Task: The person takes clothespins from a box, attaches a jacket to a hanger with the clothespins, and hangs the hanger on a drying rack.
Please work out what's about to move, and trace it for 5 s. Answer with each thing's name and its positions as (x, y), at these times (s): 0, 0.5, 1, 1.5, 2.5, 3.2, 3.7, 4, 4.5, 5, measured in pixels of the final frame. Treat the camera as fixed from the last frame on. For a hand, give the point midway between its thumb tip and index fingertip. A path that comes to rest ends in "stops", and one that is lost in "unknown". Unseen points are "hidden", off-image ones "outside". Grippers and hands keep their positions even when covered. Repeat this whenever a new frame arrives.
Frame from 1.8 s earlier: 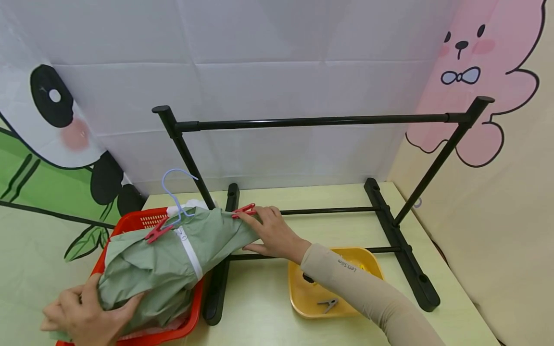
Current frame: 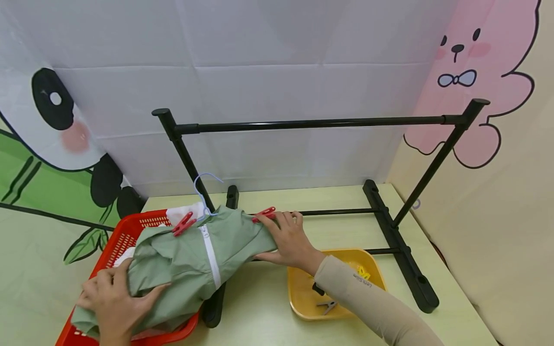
green zip jacket on a blue hanger with red clothespins: (190, 264) (194, 264) (197, 263) (199, 261) (209, 254) (219, 246) (223, 244) stops
left hand: (138, 271) (144, 268) (145, 266) (134, 266) (144, 268) (158, 269) (174, 269) (182, 271) (187, 272) (190, 276)
right hand: (249, 236) (252, 238) (255, 238) (261, 236) (274, 232) (281, 229) stops

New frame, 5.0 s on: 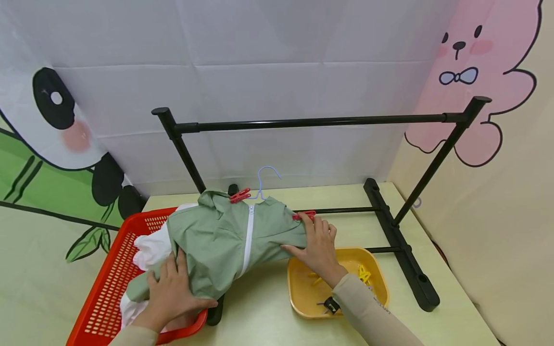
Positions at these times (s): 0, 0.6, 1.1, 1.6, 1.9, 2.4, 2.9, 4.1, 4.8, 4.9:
green zip jacket on a blue hanger with red clothespins: (228, 241) (230, 237) (231, 234) (231, 234) (231, 235) (232, 234) (234, 234) (238, 229) stops
white garment: (151, 252) (151, 252) (151, 252) (151, 252) (151, 252) (154, 242) (154, 246) (170, 291) stops
left hand: (191, 274) (191, 263) (184, 257) (179, 263) (176, 266) (178, 261) (176, 258) (177, 249) (175, 243) (175, 242)

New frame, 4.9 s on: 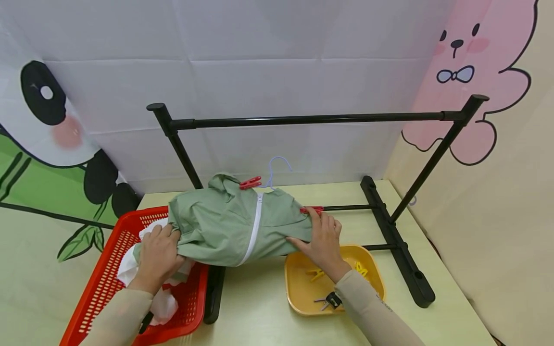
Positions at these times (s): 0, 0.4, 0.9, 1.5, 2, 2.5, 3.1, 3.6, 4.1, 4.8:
green zip jacket on a blue hanger with red clothespins: (238, 225) (242, 223) (249, 221) (255, 220) (261, 218) (271, 215) (285, 213) (297, 211) (306, 210) (318, 211)
white garment: (163, 290) (165, 286) (150, 261) (157, 257) (167, 253) (181, 249) (192, 249) (199, 252) (205, 252) (217, 251)
left hand: (171, 241) (176, 238) (186, 231) (199, 228) (213, 224) (230, 218) (244, 214) (257, 210) (265, 210) (279, 209)
right hand: (289, 223) (292, 224) (296, 223) (299, 223) (303, 222) (310, 220) (322, 219) (332, 218) (339, 218) (353, 220)

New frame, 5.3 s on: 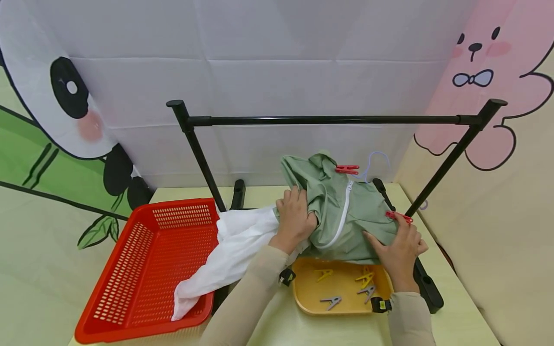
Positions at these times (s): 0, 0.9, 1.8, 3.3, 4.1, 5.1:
green zip jacket on a blue hanger with red clothespins: (340, 210) (358, 210) (371, 208) (377, 207) (374, 206) (364, 207)
white garment: (239, 246) (250, 244) (260, 239) (268, 237) (262, 243) (262, 243)
left hand: (299, 207) (316, 205) (336, 203) (350, 205) (332, 211) (299, 227)
right hand: (371, 223) (388, 223) (401, 225) (405, 226) stops

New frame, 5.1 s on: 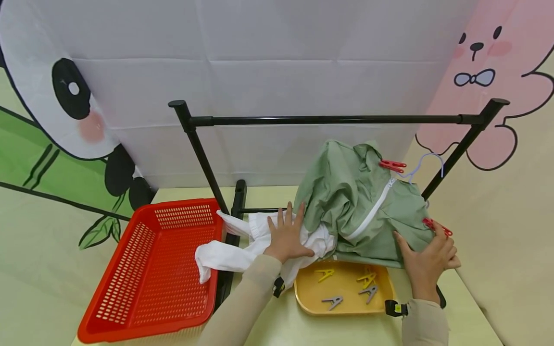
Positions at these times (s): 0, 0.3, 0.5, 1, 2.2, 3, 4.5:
green zip jacket on a blue hanger with red clothespins: (365, 207) (364, 206) (365, 208) (366, 208) (374, 207) (385, 207) (371, 209)
white garment: (264, 244) (264, 244) (264, 244) (265, 245) (278, 236) (299, 234) (286, 242)
left hand: (301, 226) (297, 229) (297, 229) (297, 224) (319, 218) (337, 217) (319, 225)
right hand: (407, 226) (407, 226) (408, 227) (408, 228) (411, 227) (420, 229) (407, 234)

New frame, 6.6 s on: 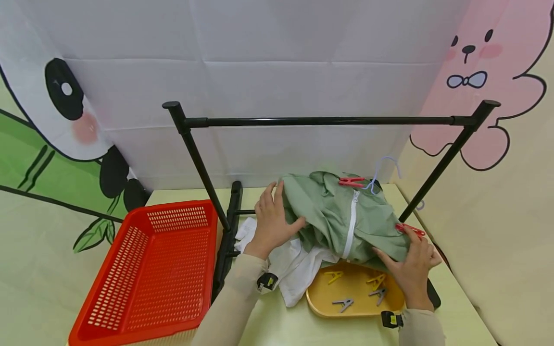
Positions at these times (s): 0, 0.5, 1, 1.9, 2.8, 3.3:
green zip jacket on a blue hanger with red clothespins: (344, 217) (338, 221) (337, 222) (333, 223) (329, 225) (327, 224)
left hand: (285, 198) (281, 195) (282, 197) (282, 211) (277, 220) (273, 218)
right hand: (381, 237) (376, 238) (374, 240) (371, 238) (366, 237) (363, 236)

